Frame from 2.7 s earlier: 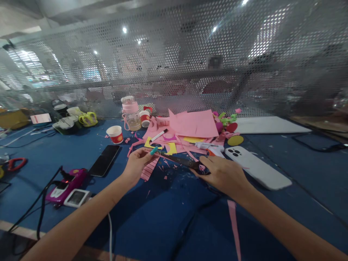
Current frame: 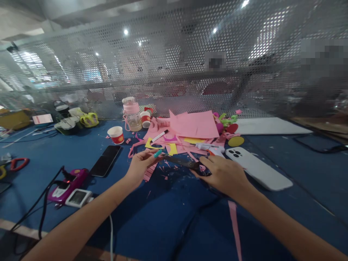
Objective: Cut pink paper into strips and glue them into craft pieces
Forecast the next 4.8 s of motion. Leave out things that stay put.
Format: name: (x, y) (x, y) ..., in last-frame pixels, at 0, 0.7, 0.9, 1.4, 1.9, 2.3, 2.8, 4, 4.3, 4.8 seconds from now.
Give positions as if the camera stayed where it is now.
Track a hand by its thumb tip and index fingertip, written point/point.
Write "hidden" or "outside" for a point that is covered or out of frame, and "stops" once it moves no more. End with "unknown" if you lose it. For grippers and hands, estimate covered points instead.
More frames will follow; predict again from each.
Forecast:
dark blue-handled scissors: (193, 165) (193, 166) (193, 167) (197, 160) (197, 158) (198, 158) (197, 160) (201, 167) stops
thin pink paper strip: (164, 157) (165, 157) (165, 158) (169, 160) (160, 166) (151, 165) (156, 168) (158, 158) stops
left hand: (159, 154)/(158, 151) (160, 155)/(159, 153) (160, 155)/(159, 153) (157, 153)/(156, 150) (156, 152)/(152, 141) (155, 155)/(154, 155) (160, 155)/(155, 143) (163, 159)/(161, 154) stops
right hand: (192, 167)/(201, 163) (192, 168)/(200, 165) (192, 168)/(199, 165) (195, 163)/(203, 163) (196, 162)/(203, 163) (196, 161)/(203, 163) (196, 162)/(202, 166) (188, 168)/(195, 174) (188, 169)/(196, 175) (187, 171)/(200, 178)

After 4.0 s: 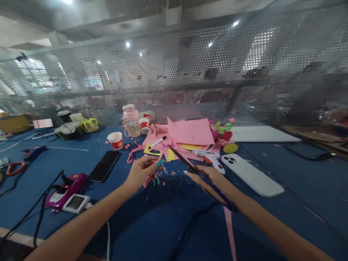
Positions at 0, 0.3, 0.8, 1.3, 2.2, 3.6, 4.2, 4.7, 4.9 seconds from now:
dark blue-handled scissors: (198, 173) (198, 173) (198, 175) (198, 177) (196, 171) (192, 165) stops
thin pink paper strip: (157, 164) (157, 164) (158, 163) (161, 167) (158, 173) (158, 167) stops
left hand: (162, 165)/(160, 160) (162, 166)/(161, 160) (162, 167)/(163, 160) (162, 170)/(165, 164) (165, 170)/(166, 167) (164, 170)/(162, 162) (164, 170)/(163, 164) stops
right hand: (185, 174)/(192, 180) (185, 175)/(194, 181) (185, 177)/(197, 184) (186, 181)/(195, 185) (182, 170)/(192, 189) (178, 165)/(189, 180) (179, 166)/(190, 182) (177, 167)/(188, 179) (178, 169)/(187, 179)

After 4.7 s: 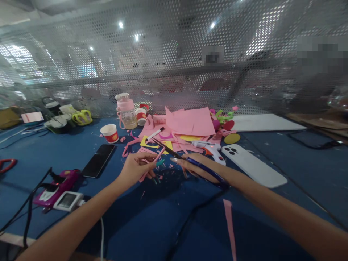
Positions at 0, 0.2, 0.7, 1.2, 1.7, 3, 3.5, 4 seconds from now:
dark blue-handled scissors: (189, 160) (189, 161) (189, 164) (185, 153) (189, 152) (191, 160) (184, 160) (185, 160)
thin pink paper strip: (154, 161) (155, 161) (155, 161) (152, 159) (149, 156) (150, 151) (151, 153) (152, 154)
left hand: (160, 164)/(160, 158) (160, 164)/(160, 158) (160, 165)/(160, 160) (158, 162)/(157, 159) (157, 158)/(155, 152) (151, 155)/(151, 150) (153, 157)/(154, 152) (152, 159)/(154, 153)
right hand: (174, 161)/(185, 172) (174, 163)/(184, 173) (172, 165)/(189, 175) (169, 154)/(183, 163) (172, 152)/(185, 165) (177, 156)/(186, 166) (178, 163)/(187, 160) (177, 161)/(188, 160)

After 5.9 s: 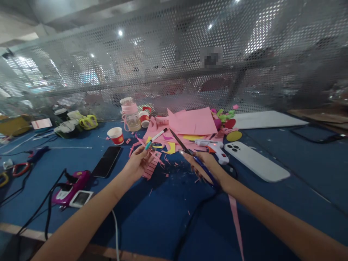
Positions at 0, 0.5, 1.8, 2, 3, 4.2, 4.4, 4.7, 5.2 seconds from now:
dark blue-handled scissors: (195, 158) (191, 158) (188, 157) (189, 156) (193, 162) stops
thin pink paper strip: (155, 156) (155, 156) (167, 169) (167, 171) (175, 176) (169, 178) stops
white hot glue gun: (213, 147) (213, 147) (213, 147) (213, 147) (213, 147) (211, 145) (210, 145) (209, 138) (202, 142)
tiny pink paper piece: hidden hidden hidden hidden hidden (124, 130) (133, 135) (150, 144) (158, 147)
left hand: (148, 150)/(147, 145) (150, 149)/(148, 146) (165, 174)/(176, 179) (165, 175)/(175, 177) (164, 177)/(179, 180) (128, 139)/(131, 130) unknown
right hand: (183, 153)/(189, 165) (181, 160)/(188, 164) (188, 161)/(195, 160) (190, 161)/(197, 159) (172, 166)/(172, 170) (203, 147)/(219, 146) (201, 148)/(210, 151) (204, 141)/(208, 150) (192, 152)/(205, 155)

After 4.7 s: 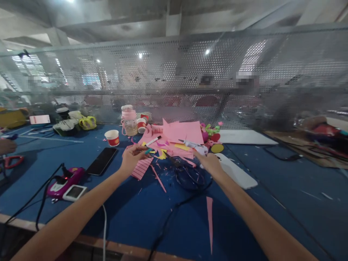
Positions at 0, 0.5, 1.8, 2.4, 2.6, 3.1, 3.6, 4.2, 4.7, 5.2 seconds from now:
white hot glue gun: (197, 148) (189, 150) (186, 152) (185, 153) (185, 153) (186, 152) (188, 150) stops
tiny pink paper piece: (145, 148) (151, 151) (148, 150) (146, 151) (147, 151) (148, 154) (150, 157) (150, 151) (145, 152) (149, 152)
left hand: (148, 150)/(146, 148) (152, 157)/(148, 148) (148, 155)/(150, 149) (147, 154)/(146, 149) (148, 154)/(149, 151) (152, 158)/(152, 153) (155, 163)/(150, 157) (150, 156)/(149, 150) (148, 148)/(149, 147) (153, 159)/(150, 152)
right hand: (192, 150)/(195, 159) (181, 158)/(192, 161) (181, 160)/(191, 166) (179, 161)/(189, 166) (179, 161)/(190, 166) (180, 159)/(191, 166) (182, 158)/(191, 165) (182, 157)/(192, 165) (183, 156)/(193, 165) (182, 158)/(190, 164)

